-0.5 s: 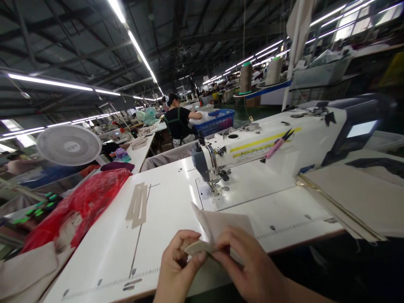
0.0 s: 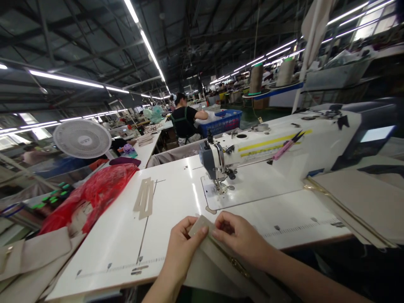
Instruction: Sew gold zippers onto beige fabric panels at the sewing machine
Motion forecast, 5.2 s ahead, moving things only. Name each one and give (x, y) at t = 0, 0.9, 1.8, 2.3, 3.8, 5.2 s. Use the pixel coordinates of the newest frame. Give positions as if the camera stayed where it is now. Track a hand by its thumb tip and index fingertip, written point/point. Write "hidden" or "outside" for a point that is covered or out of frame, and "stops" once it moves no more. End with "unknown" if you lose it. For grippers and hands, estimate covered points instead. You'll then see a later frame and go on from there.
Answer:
beige fabric panel with gold zipper: (218, 263) (216, 247) (204, 259) (204, 262) (215, 258) (216, 251)
left hand: (208, 227)/(204, 227) (194, 231)/(189, 210) (189, 225)/(191, 207) (192, 226)/(192, 205) (195, 243)/(197, 241) (187, 247)/(189, 249)
right hand: (215, 234)/(219, 233) (224, 218)/(230, 229) (225, 237)/(232, 249) (220, 246)/(225, 254) (222, 245)/(212, 237) (243, 242)/(237, 241)

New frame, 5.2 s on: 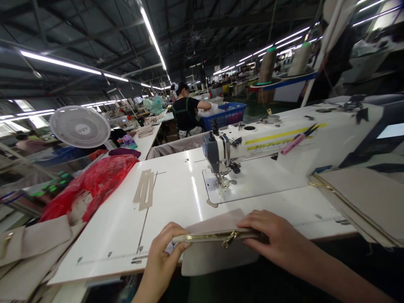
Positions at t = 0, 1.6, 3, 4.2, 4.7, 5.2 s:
beige fabric panel with gold zipper: (218, 244) (171, 270) (182, 289) (204, 295) (206, 290) (203, 286)
left hand: (188, 239)/(189, 241) (157, 264)/(155, 263) (175, 260)/(169, 270) (184, 266)/(185, 273) (192, 265)/(193, 270) (190, 260)/(188, 267)

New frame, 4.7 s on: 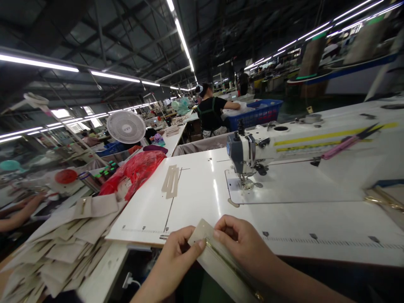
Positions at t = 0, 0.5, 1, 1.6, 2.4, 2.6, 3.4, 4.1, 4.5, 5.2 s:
beige fabric panel with gold zipper: (222, 266) (220, 263) (210, 253) (203, 259) (223, 259) (231, 245) (231, 235) (231, 227) (223, 235) (223, 236)
pink-handled thread snips: (348, 144) (348, 144) (348, 144) (348, 144) (348, 144) (348, 144) (348, 139) (255, 199) (229, 211) (230, 210)
left hand: (211, 242)/(212, 248) (210, 239)/(208, 247) (199, 251)/(205, 251) (197, 267)/(202, 266) (202, 227)/(207, 231) (211, 214)/(218, 216) unknown
right hand: (213, 234)/(218, 240) (215, 234)/(217, 241) (219, 262)/(215, 270) (222, 263)/(199, 246) (212, 209)/(209, 209) (255, 203)/(250, 204) (332, 141)/(359, 141) (261, 208)/(251, 187) (237, 211)/(227, 202) (235, 211)/(226, 203)

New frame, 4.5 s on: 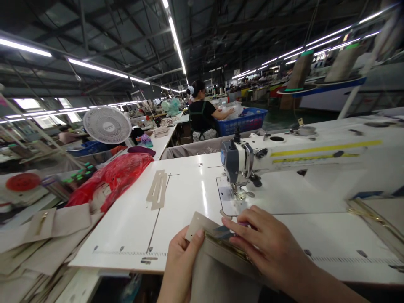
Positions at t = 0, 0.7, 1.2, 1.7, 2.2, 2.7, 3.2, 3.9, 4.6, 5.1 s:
beige fabric panel with gold zipper: (220, 265) (220, 268) (221, 270) (218, 278) (220, 278) (219, 283) (217, 287) (216, 290) (213, 280) (212, 279)
pink-handled thread snips: (226, 233) (228, 232) (227, 233) (225, 238) (228, 238) (229, 242) (231, 242) (233, 246) (221, 243) (220, 245)
left hand: (205, 229)/(210, 222) (208, 232)/(213, 229) (209, 235)/(208, 240) (209, 241)/(213, 241) (210, 243)/(214, 242) (211, 247)/(213, 249) (211, 249)/(215, 249) (214, 253)/(214, 256) (203, 243)/(211, 240) (201, 243)/(209, 240)
right hand: (235, 234)/(224, 223) (234, 234)/(223, 224) (232, 234)/(221, 225) (229, 241)/(217, 231) (228, 245)/(218, 238) (229, 248)/(218, 241) (228, 253)/(222, 248) (227, 256)/(224, 252) (224, 243)/(217, 230) (223, 244)/(216, 230)

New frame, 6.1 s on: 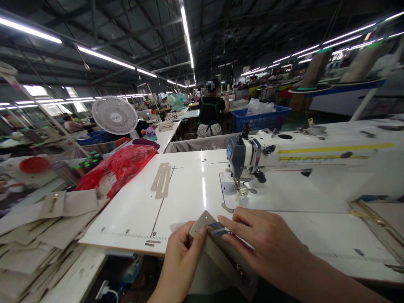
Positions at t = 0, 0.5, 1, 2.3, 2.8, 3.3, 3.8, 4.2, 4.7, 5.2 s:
beige fabric panel with gold zipper: (218, 259) (219, 258) (218, 258) (216, 269) (217, 270) (215, 268) (216, 264) (211, 260) (210, 256) (209, 257)
pink-handled thread snips: (224, 230) (225, 230) (225, 230) (229, 227) (228, 225) (223, 210) (224, 224) (222, 229) stops
left hand: (208, 228)/(211, 236) (208, 229)/(211, 238) (208, 227)/(210, 234) (212, 233)/(214, 244) (212, 233)/(212, 247) (209, 230)/(209, 243) (204, 227)/(207, 232) (203, 225)/(206, 228) stops
right hand: (229, 230)/(219, 222) (231, 230)/(225, 231) (229, 230)/(220, 225) (227, 238)/(220, 234) (224, 236)/(222, 234) (220, 217)/(218, 219) (222, 228)/(217, 216) (222, 233)/(217, 222) stops

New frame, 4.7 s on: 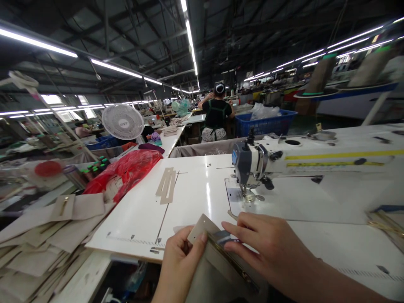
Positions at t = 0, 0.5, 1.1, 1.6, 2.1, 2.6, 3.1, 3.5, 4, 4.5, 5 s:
beige fabric panel with gold zipper: (218, 265) (216, 266) (218, 267) (226, 276) (225, 276) (222, 279) (222, 285) (221, 284) (219, 274) (218, 271) (218, 271)
left hand: (210, 234)/(211, 237) (209, 233)/(210, 237) (212, 234)/(210, 239) (212, 239)/(212, 242) (211, 240)/(212, 244) (210, 241)/(208, 248) (212, 243)/(211, 250) (211, 242)/(210, 250) (213, 241)/(213, 243) (210, 240)/(210, 242) (210, 239)/(210, 242)
right hand: (229, 239)/(222, 229) (229, 240)/(222, 229) (227, 238)/(220, 228) (227, 244)/(219, 238) (229, 244)/(219, 243) (223, 248)/(222, 247) (224, 248)/(227, 254) (223, 241)/(223, 238) (227, 244)/(224, 236) stops

